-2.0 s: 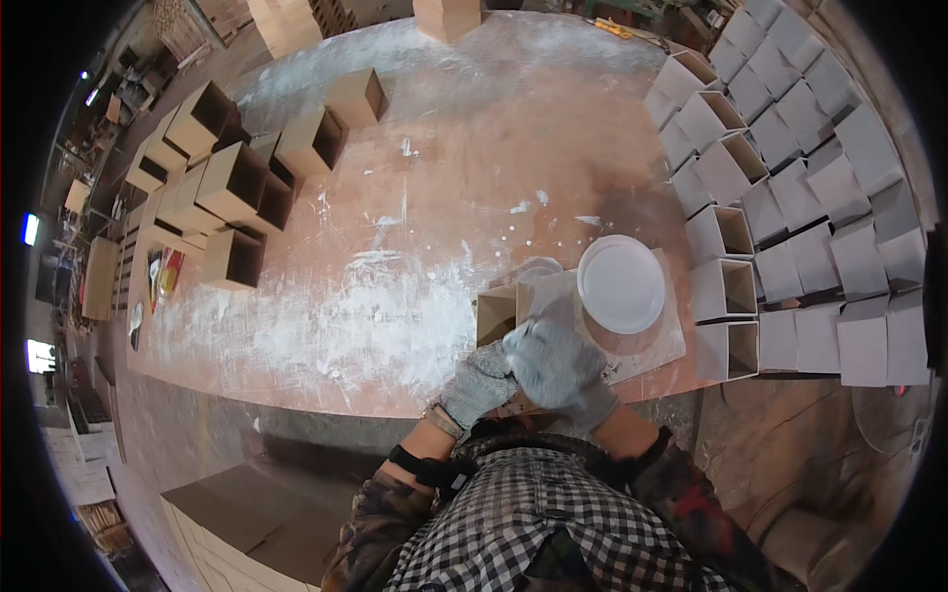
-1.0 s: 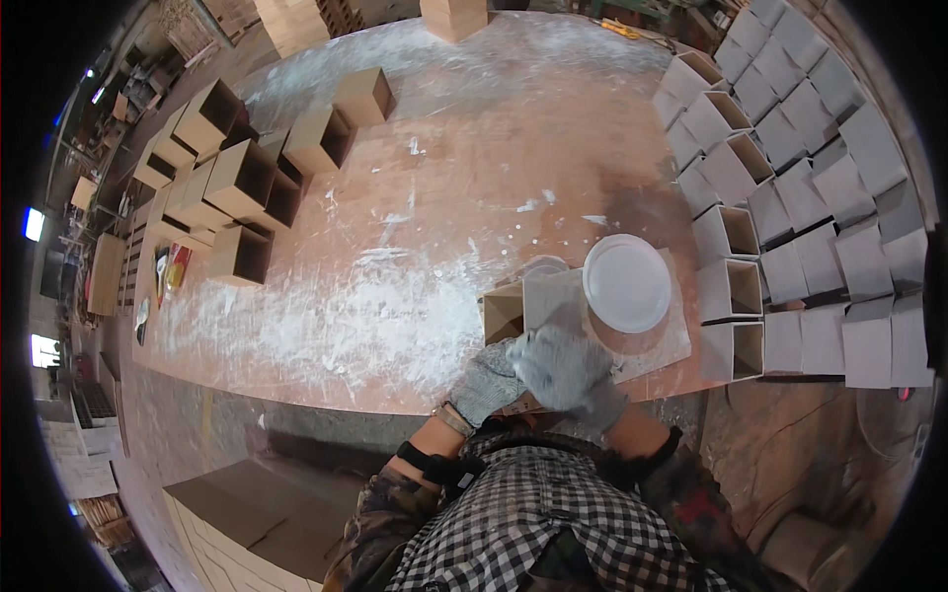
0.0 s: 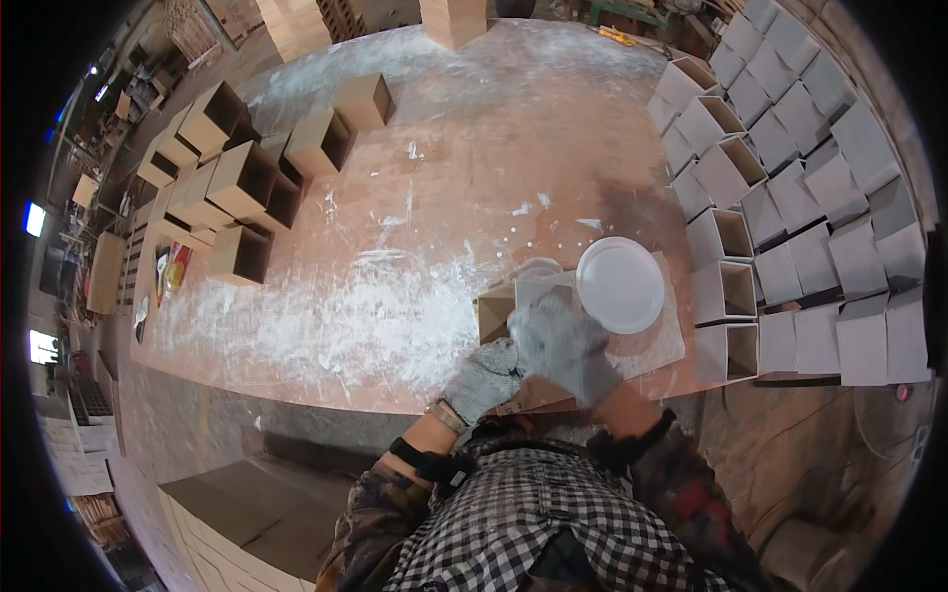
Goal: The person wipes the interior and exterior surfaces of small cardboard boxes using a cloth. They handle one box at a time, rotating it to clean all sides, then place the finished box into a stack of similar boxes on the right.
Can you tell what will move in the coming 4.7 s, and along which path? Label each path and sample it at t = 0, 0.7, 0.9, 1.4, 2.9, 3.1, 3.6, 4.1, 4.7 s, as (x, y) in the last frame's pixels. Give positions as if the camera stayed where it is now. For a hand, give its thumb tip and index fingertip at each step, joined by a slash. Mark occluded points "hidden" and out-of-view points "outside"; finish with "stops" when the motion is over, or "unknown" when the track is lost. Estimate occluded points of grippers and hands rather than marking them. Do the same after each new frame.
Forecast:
small white-coated open box: (511, 308) (522, 317) (525, 314) (522, 321) (531, 320) (507, 299) (528, 317) (506, 325) (489, 289)
gray wiping cloth: (533, 326) (558, 297) (551, 347) (564, 349) (542, 261) (521, 320) (546, 253) (587, 275) (560, 337)
left hand: (522, 373)/(522, 354) (518, 369)/(517, 349) (514, 373)/(513, 351) (509, 373)/(509, 356) (529, 370)/(526, 352) (533, 372)/(528, 350) (523, 368)/(522, 354) (498, 392)/(495, 369) (488, 350)/(484, 331)
right hand: (519, 334)/(519, 325) (552, 296)/(555, 295) (538, 348)/(543, 335) (556, 341)/(559, 335) (527, 275)/(530, 261) (518, 327)/(514, 314) (545, 245)/(542, 233) (589, 262)/(589, 254) (548, 337)/(551, 327)

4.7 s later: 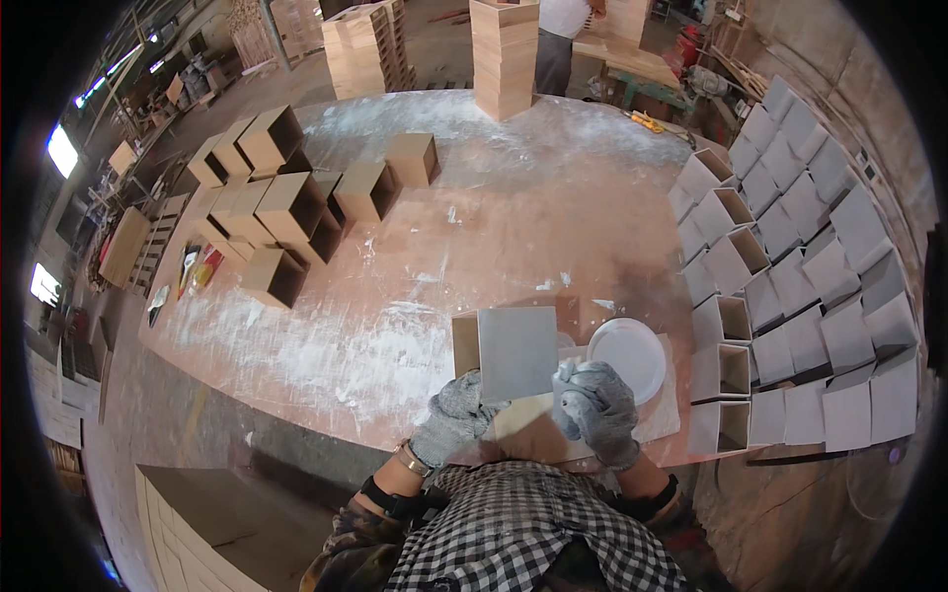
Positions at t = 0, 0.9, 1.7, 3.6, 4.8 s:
small white-coated open box: (511, 352) (536, 366) (530, 366) (509, 316) (509, 314)
gray wiping cloth: (570, 400) (594, 299) (567, 284) (533, 353) (541, 347)
left hand: (503, 406)/(501, 388) (511, 415)/(523, 390) (506, 416)/(518, 396) (506, 359)/(500, 337) (507, 357)/(502, 341)
right hand: (559, 399)/(564, 390) (591, 287)/(594, 270) (567, 277)/(568, 269) (524, 349)/(532, 355) (534, 339)/(539, 336)

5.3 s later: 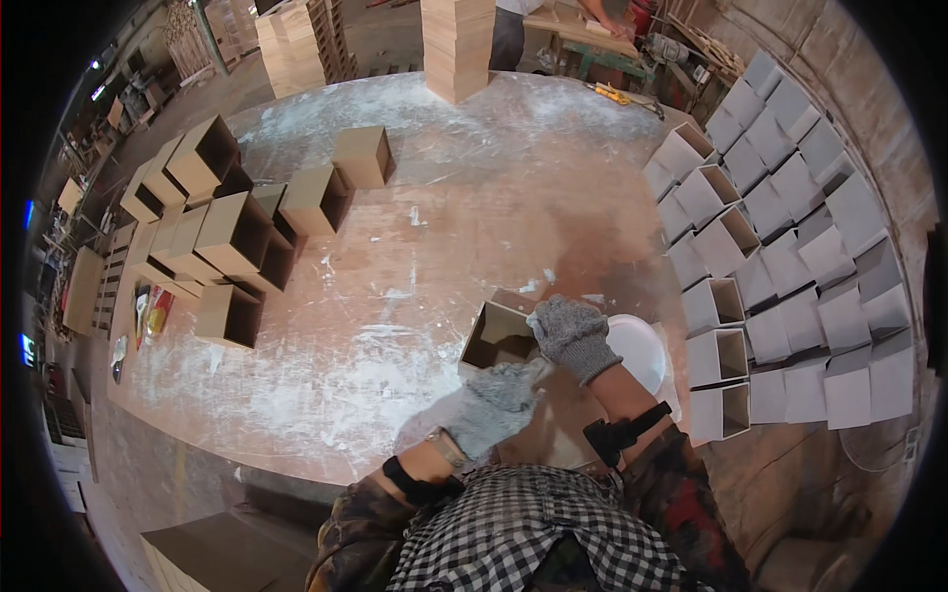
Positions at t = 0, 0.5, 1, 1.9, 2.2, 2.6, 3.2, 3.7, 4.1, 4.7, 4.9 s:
small white-coated open box: (499, 339) (511, 351) (509, 349) (510, 347) (514, 343) (508, 343) (481, 351) (480, 350) (482, 355) (493, 365) (495, 364)
gray wiping cloth: (544, 329) (543, 372) (536, 377) (544, 371) (556, 332) (546, 385) (528, 375) (525, 367) (528, 364) (537, 359) (535, 386)
left hand: (536, 393)/(534, 363) (500, 389)/(483, 381) (495, 387)/(482, 379) (488, 384)/(486, 377) (510, 384)/(499, 374) (511, 385)/(496, 379) (509, 395)/(499, 393) (485, 400)/(481, 374) (459, 394)/(462, 378) (502, 413)/(480, 401) (494, 412)/(481, 403)
right hand: (537, 321)/(543, 314) (534, 366)/(542, 366) (532, 373)/(542, 370) (537, 368)/(547, 376) (548, 322)/(560, 327) (541, 375)/(545, 371) (522, 368)/(528, 362) (523, 363)/(528, 362) (524, 357)/(526, 354) (529, 352)/(534, 348) (524, 381)/(532, 380)

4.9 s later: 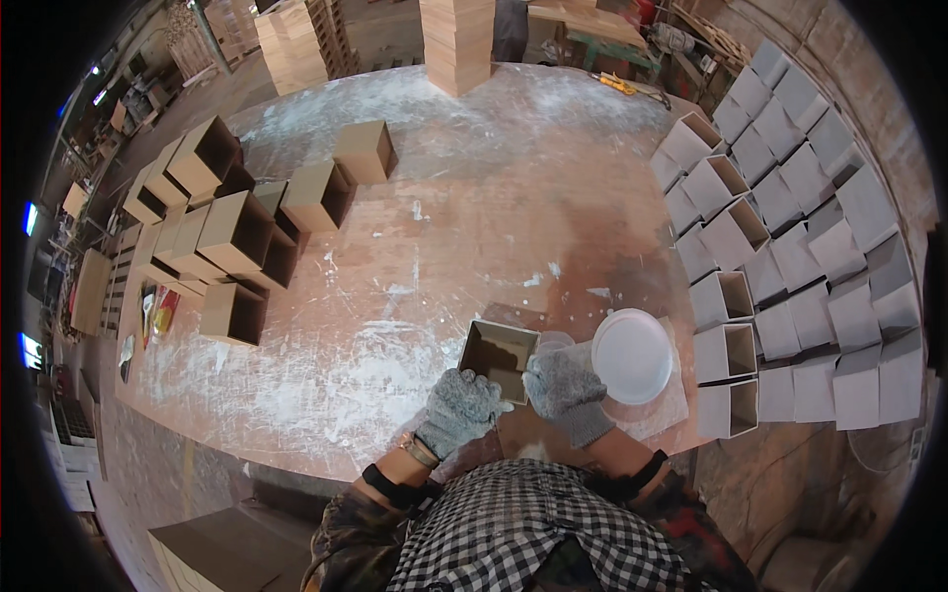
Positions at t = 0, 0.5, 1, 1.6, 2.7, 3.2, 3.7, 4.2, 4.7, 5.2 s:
small white-coated open box: (498, 360) (499, 357) (502, 353) (500, 351) (498, 350) (496, 339) (500, 342) (498, 341) (498, 341) (506, 338)
gray wiping cloth: (538, 382) (537, 362) (544, 347) (563, 400) (532, 335) (558, 406) (555, 354) (540, 349) (528, 359) (511, 388)
left hand: (497, 408)/(483, 399) (507, 403)/(490, 396) (510, 399)/(496, 393) (505, 401)/(495, 383) (490, 394)/(480, 385) (506, 384)/(494, 388) (482, 395)/(479, 362) (480, 387)/(480, 362) stops
right hand: (527, 377)/(535, 375) (529, 358)/(540, 362) (535, 341)/(542, 338) (552, 390)/(558, 385) (526, 335)/(531, 327) (549, 407)/(551, 406) (548, 345)/(552, 344) (529, 350)/(536, 344) (526, 367)/(528, 361) (508, 395)/(509, 384)

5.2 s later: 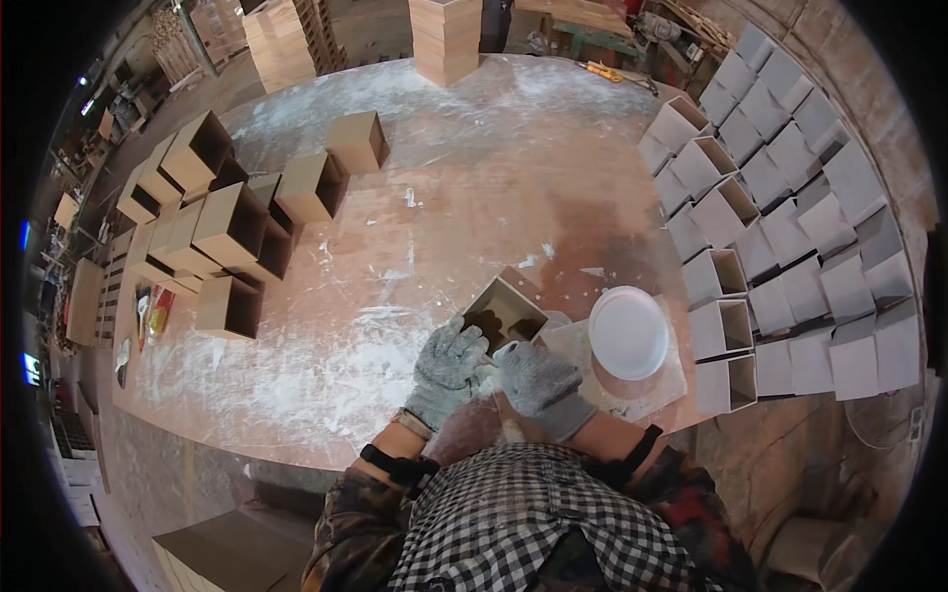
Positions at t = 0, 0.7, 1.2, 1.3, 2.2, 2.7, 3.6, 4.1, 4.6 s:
small white-coated open box: (504, 317) (502, 319) (504, 323) (508, 331) (651, 318) (745, 282) (730, 259) (719, 248) (722, 248)
gray wiping cloth: (511, 367) (565, 378) (584, 383) (587, 387) (657, 436) (742, 455) (733, 457) (732, 445) (690, 437)
left hand: (487, 366)/(482, 343) (495, 369)/(496, 343) (479, 342)/(472, 333) (477, 348)/(473, 340) (643, 377)/(643, 363) (737, 326)/(743, 313) (748, 292)/(746, 283) (743, 278)/(739, 273) (753, 279)/(744, 268)
right hand: (508, 374)/(509, 364) (575, 348)/(576, 353) (597, 361)/(597, 359) (602, 364)/(601, 363) (664, 424)/(660, 421) (751, 446)/(749, 446) (744, 447)/(743, 447) (740, 437)/(739, 439) (704, 424)/(707, 416)

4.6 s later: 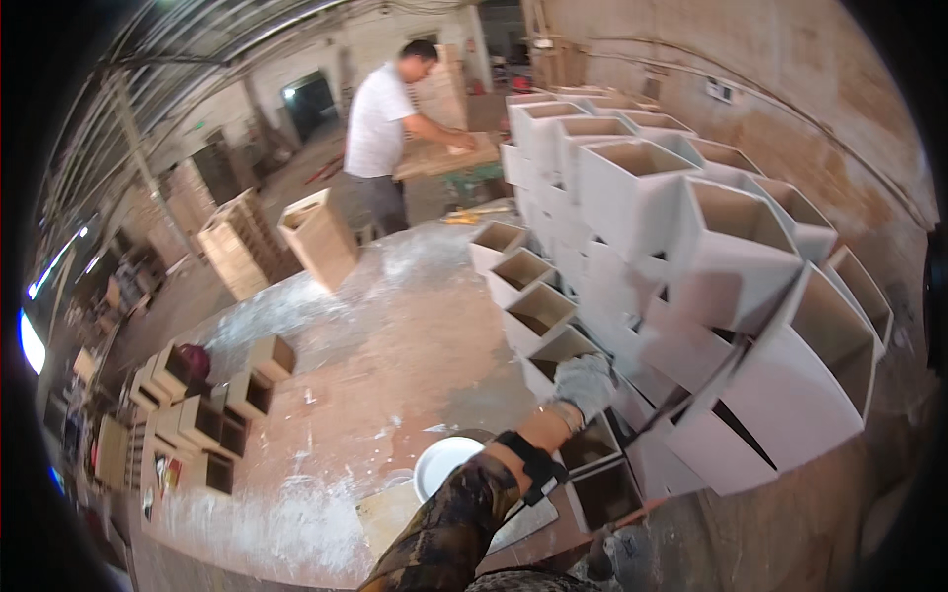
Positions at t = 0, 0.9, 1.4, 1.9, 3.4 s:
gray wiping cloth: (604, 554) hidden hidden (369, 528) (416, 520)
left hand: (611, 376)/(599, 369) (329, 571)/(326, 565) outside outside outside
right hand: (624, 535)/(622, 528) (393, 513)/(396, 509) (337, 506)/(344, 503) (359, 537)/(363, 517) (398, 519)/(395, 504)

